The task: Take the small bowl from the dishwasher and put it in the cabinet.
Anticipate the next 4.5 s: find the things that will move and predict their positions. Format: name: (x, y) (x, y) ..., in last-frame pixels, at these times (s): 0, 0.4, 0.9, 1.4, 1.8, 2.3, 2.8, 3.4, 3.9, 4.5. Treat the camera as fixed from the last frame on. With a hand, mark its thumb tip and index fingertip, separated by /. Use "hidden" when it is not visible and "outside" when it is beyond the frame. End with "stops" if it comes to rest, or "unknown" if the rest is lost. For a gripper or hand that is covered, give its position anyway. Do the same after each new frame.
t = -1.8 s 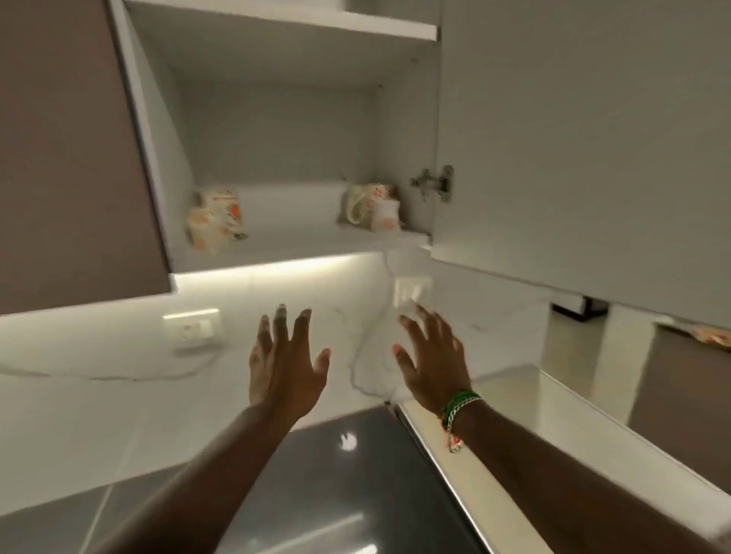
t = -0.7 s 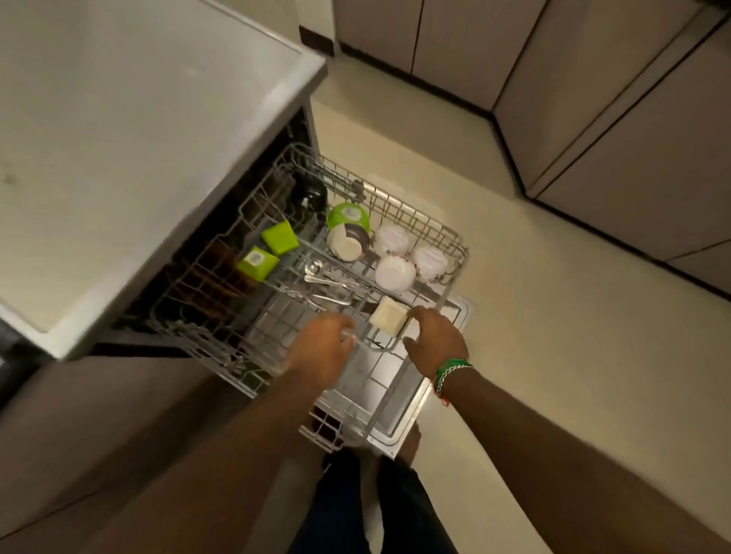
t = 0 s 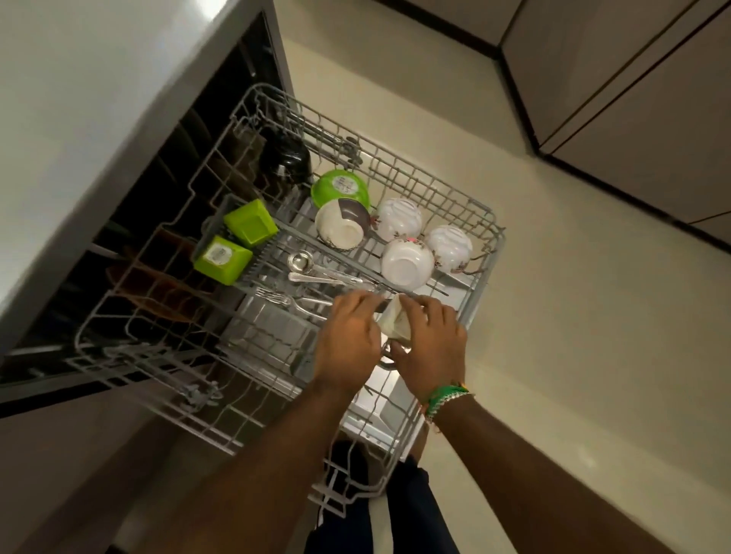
small cream square bowl: (394, 319) (288, 248) (230, 225) (237, 224) (270, 223) (300, 246) hidden hidden hidden hidden
small green square bowl: (223, 259) (229, 253) (212, 259) (181, 253) (223, 255) (278, 281) (400, 308) hidden hidden hidden
small green square bowl: (251, 223) (251, 223) (251, 230) (252, 239) (252, 246) (273, 236) (367, 165) hidden hidden hidden
left hand: (368, 319)/(379, 295) (237, 268)/(213, 228) (231, 277)/(191, 239) (206, 255)/(158, 232) (222, 256)/(215, 231) (272, 244)/(322, 234) unknown
right hand: (390, 346)/(406, 297) (290, 281)/(297, 222) (254, 251)/(233, 201) (250, 247)/(237, 192) (247, 241)/(279, 210) (267, 271)/(294, 219) unknown

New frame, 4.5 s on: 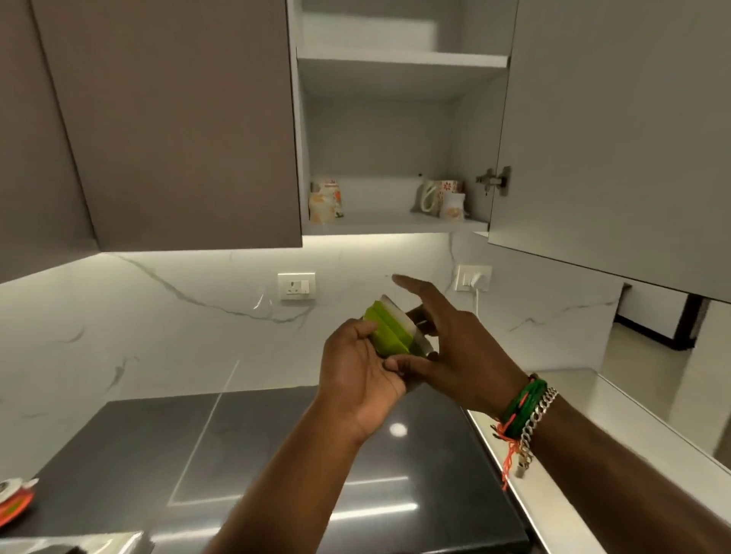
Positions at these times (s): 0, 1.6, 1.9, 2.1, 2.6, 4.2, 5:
small cream square bowl: (405, 322) (388, 215) (380, 216) (379, 216) (379, 216) (373, 209) hidden
small green square bowl: (383, 336) (386, 183) (385, 203) (387, 207) (392, 211) (401, 209) (401, 209)
small green square bowl: (393, 328) (380, 221) (372, 222) (374, 222) (376, 222) (378, 209) (378, 209)
left hand: (387, 324)/(410, 313) (383, 218)/(373, 189) (375, 216)/(372, 203) (375, 216)/(372, 204) (375, 216)/(371, 203) (374, 218)/(364, 189) (373, 200)/(368, 203)
right hand: (387, 365)/(393, 280) (380, 184)/(398, 196) (377, 198)/(402, 204) (382, 203)/(401, 206) (396, 209)/(393, 206) (369, 192)/(363, 184) unknown

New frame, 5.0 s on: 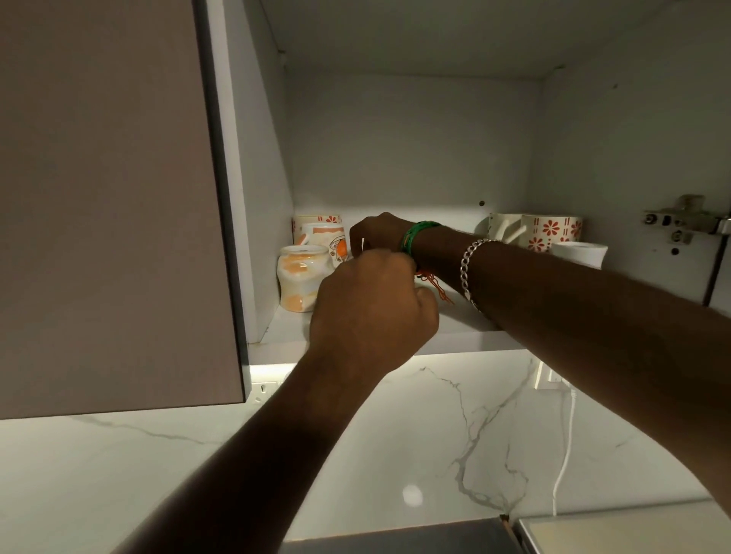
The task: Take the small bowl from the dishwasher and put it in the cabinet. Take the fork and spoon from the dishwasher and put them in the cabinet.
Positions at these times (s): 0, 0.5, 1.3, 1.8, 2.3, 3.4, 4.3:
left hand: (422, 270)/(410, 277) (432, 273)/(411, 280) outside/(495, 475) outside unknown

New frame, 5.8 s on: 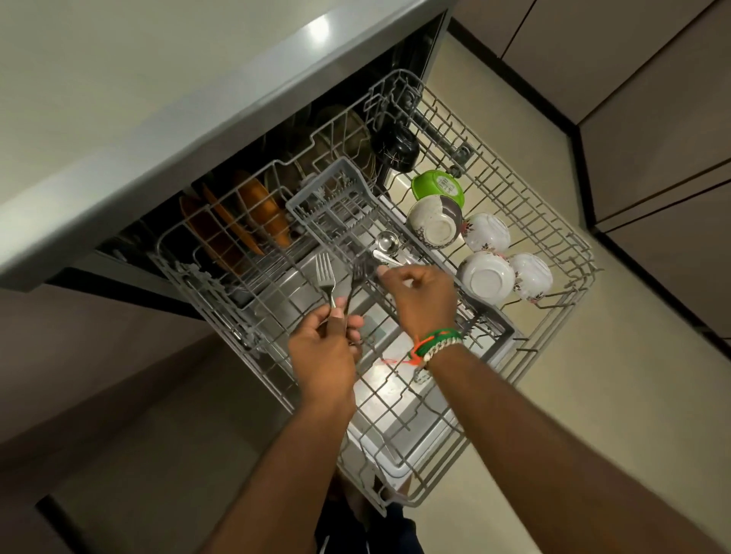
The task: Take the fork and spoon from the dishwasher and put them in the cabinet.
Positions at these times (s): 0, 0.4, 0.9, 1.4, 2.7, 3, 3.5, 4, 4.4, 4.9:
steel forks: (331, 291) (321, 296) (316, 297) (335, 286) hidden hidden hidden hidden hidden hidden
steel spoons: (391, 254) (393, 248) (394, 247) (372, 289) hidden hidden hidden hidden hidden hidden
right hand: (386, 268)/(390, 272) (401, 266)/(406, 246) (396, 261)/(404, 264) (365, 302)/(362, 307) unknown

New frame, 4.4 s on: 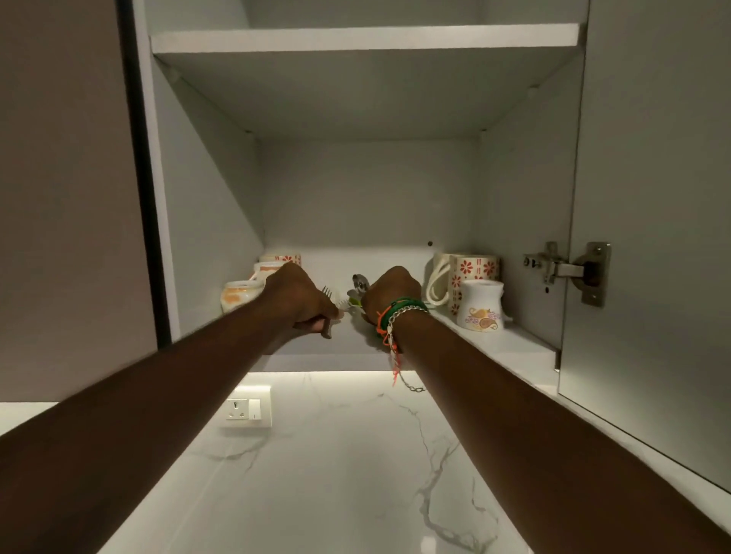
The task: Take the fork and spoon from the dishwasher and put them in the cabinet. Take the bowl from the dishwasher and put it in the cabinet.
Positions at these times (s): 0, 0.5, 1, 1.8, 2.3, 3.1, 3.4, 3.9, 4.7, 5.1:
steel forks: (327, 298) (317, 309) (343, 316) (351, 323) (339, 322) (321, 319) stops
steel spoons: (360, 289) (348, 297) (354, 288) (365, 302) (369, 308) (375, 314) stops
left hand: (346, 318)/(319, 313) (325, 316)/(300, 305) (345, 304)/(333, 293) (349, 315)/(355, 320) (362, 321)/(370, 329) (319, 430)/(297, 355) outside unknown
right hand: (364, 292)/(374, 293) (353, 300)/(366, 299) (367, 301)/(372, 304) (378, 295)/(391, 298) (376, 306)/(388, 305) (375, 419)/(395, 368) outside unknown

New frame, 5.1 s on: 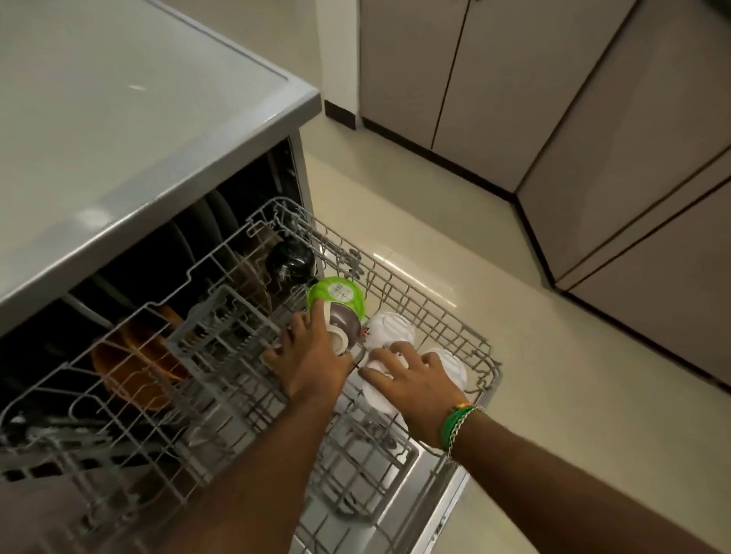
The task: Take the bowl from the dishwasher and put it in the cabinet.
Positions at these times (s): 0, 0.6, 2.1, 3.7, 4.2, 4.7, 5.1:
grey and white patterned bowl: (337, 327) outside hidden hidden hidden hidden hidden
white floral bowl: (383, 386) (273, 361) hidden hidden hidden hidden hidden
right hand: (415, 410)/(367, 367) (228, 537)/(166, 279) unknown

